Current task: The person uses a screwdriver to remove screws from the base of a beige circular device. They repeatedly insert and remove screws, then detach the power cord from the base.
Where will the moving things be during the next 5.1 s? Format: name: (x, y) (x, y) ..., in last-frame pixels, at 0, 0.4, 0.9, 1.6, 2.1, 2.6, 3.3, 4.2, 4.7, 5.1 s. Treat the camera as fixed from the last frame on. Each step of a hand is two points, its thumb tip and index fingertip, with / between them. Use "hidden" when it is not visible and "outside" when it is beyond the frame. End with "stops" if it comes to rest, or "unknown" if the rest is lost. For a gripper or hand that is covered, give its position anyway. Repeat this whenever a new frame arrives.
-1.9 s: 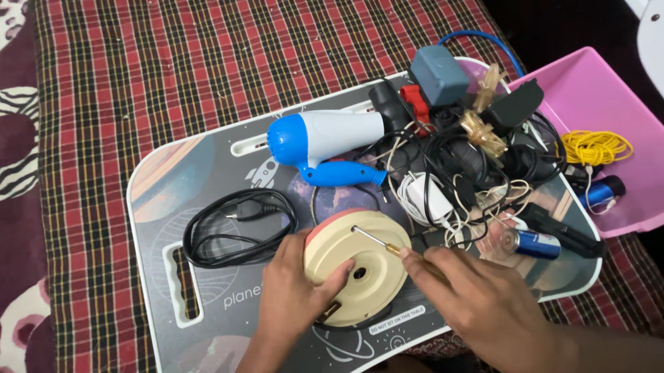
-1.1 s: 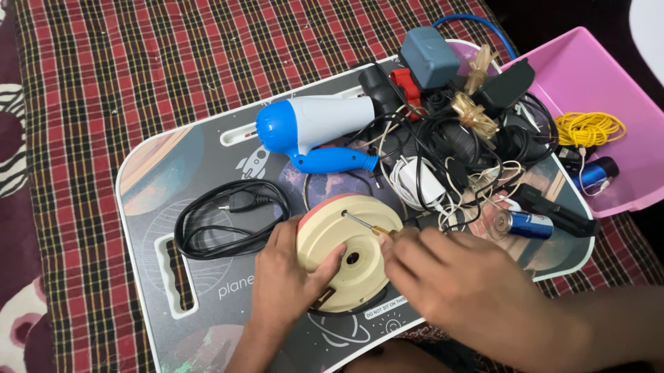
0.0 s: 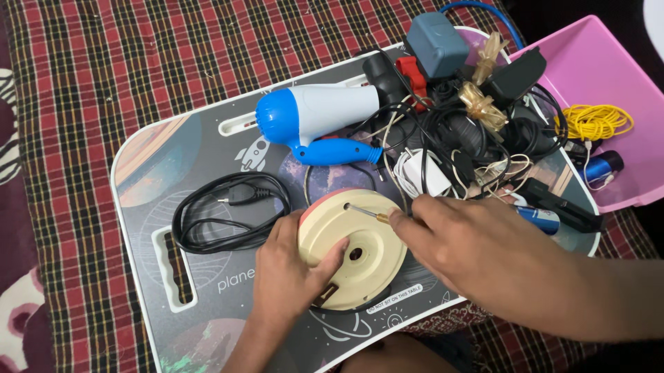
beige and red circular device: (352, 249) (349, 247) (361, 242) (363, 238) (355, 237) (353, 237) (352, 236) (345, 235) (338, 239) (343, 247)
amber-handled screwdriver: (394, 223) (387, 224) (400, 232) (409, 224) (413, 237) (407, 225) (391, 217) (393, 217) (456, 208) (401, 238)
left hand: (343, 242)/(308, 213) (341, 243)/(309, 214) (356, 247)/(314, 210) (364, 245)/(316, 213) (350, 241)/(307, 205) (343, 237)/(312, 202) (345, 236)/(308, 200) (339, 238)/(304, 196) (332, 236)/(295, 200) (326, 242)/(301, 206)
right hand: (423, 256)/(403, 219) (426, 256)/(392, 217) (448, 276)/(426, 239) (407, 246)/(408, 239) (430, 248)/(409, 235) (422, 252)/(413, 227) (414, 256)/(389, 209) (424, 239)/(394, 212) (456, 222)/(458, 198) (404, 255)/(406, 227)

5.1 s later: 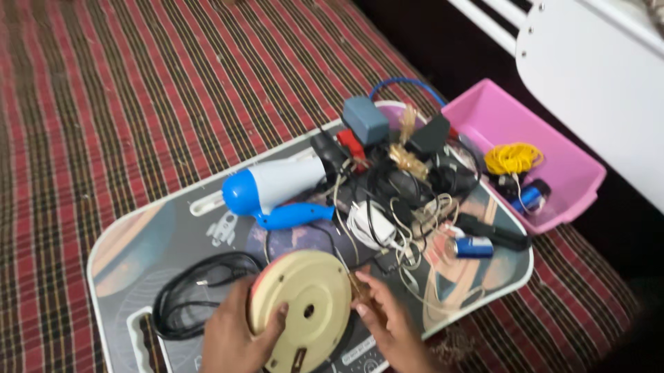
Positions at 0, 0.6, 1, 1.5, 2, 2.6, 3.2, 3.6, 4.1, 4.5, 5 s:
beige and red circular device: (301, 309) (290, 286) (290, 279) (285, 281) (285, 278) (283, 284) (282, 281) stops
amber-handled screwdriver: (359, 289) (326, 253) (363, 264) (328, 271) (316, 268) (311, 262) (306, 262) (321, 256) (303, 257) (298, 263) (321, 264)
left hand: (283, 306)/(258, 274) (277, 288)/(255, 265) (281, 291)/(239, 264) (281, 285)/(249, 253) (281, 286)/(246, 251) (279, 286)/(244, 252) (277, 285)/(239, 251) (282, 291)/(243, 254) (280, 286)/(238, 257) (283, 290)/(232, 259) (277, 288)/(238, 260)
right hand: (363, 306)/(362, 277) (326, 262)/(324, 238) (356, 271)/(357, 246) (343, 288)/(329, 269) (336, 298)/(314, 269) (305, 268)/(313, 262) (339, 273)/(314, 248) (347, 270)/(323, 253) (329, 268)/(300, 249) (315, 286)/(279, 259) (332, 277)/(316, 254)

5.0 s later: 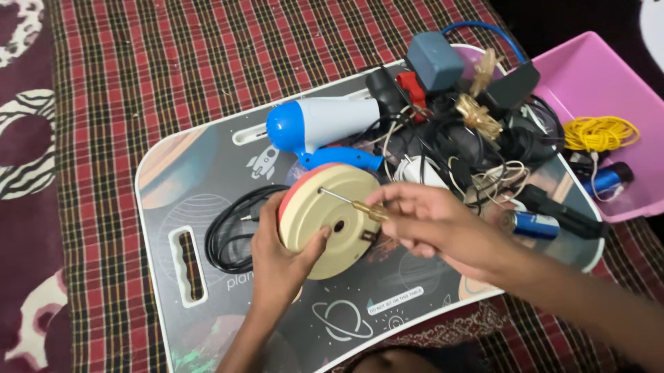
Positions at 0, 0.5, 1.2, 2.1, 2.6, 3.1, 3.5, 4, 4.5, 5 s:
beige and red circular device: (330, 220) (321, 219) (321, 217) (323, 223) (331, 228) (347, 230) (366, 222) (337, 222) (331, 218) (327, 215)
amber-handled screwdriver: (375, 212) (397, 206) (360, 192) (351, 195) (359, 193) (384, 215) (430, 230) (429, 228) (379, 230) (369, 192)
left hand: (324, 229)/(287, 194) (297, 221)/(280, 185) (308, 220)/(285, 185) (302, 213)/(292, 192) (327, 221)/(294, 188) (349, 227)/(310, 192) (369, 238)/(335, 200) (322, 208)/(299, 180) (312, 201)/(291, 177) (309, 198)/(292, 177)
right hand: (386, 228)/(370, 202) (420, 223)/(424, 200) (387, 211)/(375, 192) (392, 222)/(355, 193) (399, 199)/(378, 176) (410, 245)/(387, 206) (441, 237)/(427, 216) (434, 242)/(425, 221) (401, 248)/(386, 225) (370, 203)/(359, 193)

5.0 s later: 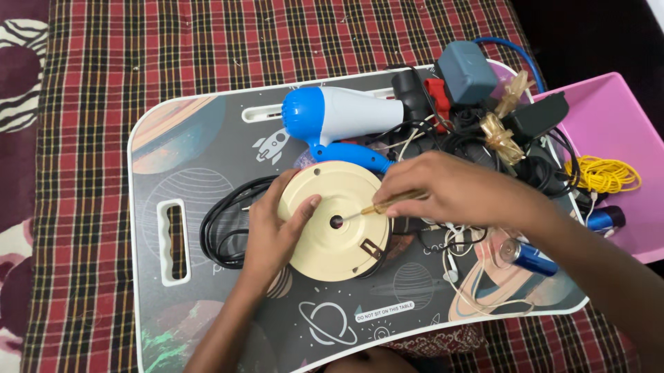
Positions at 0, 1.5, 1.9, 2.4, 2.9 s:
amber-handled screwdriver: (386, 205) (422, 222) (385, 242) (379, 206) (384, 234)
left hand: (320, 199)/(303, 173) (303, 193)/(302, 168) (307, 188)/(305, 165) stops
right hand: (386, 217)/(374, 204) (416, 250)/(418, 227) (405, 266)/(394, 242) (398, 218)/(373, 201) (387, 245)/(396, 229)

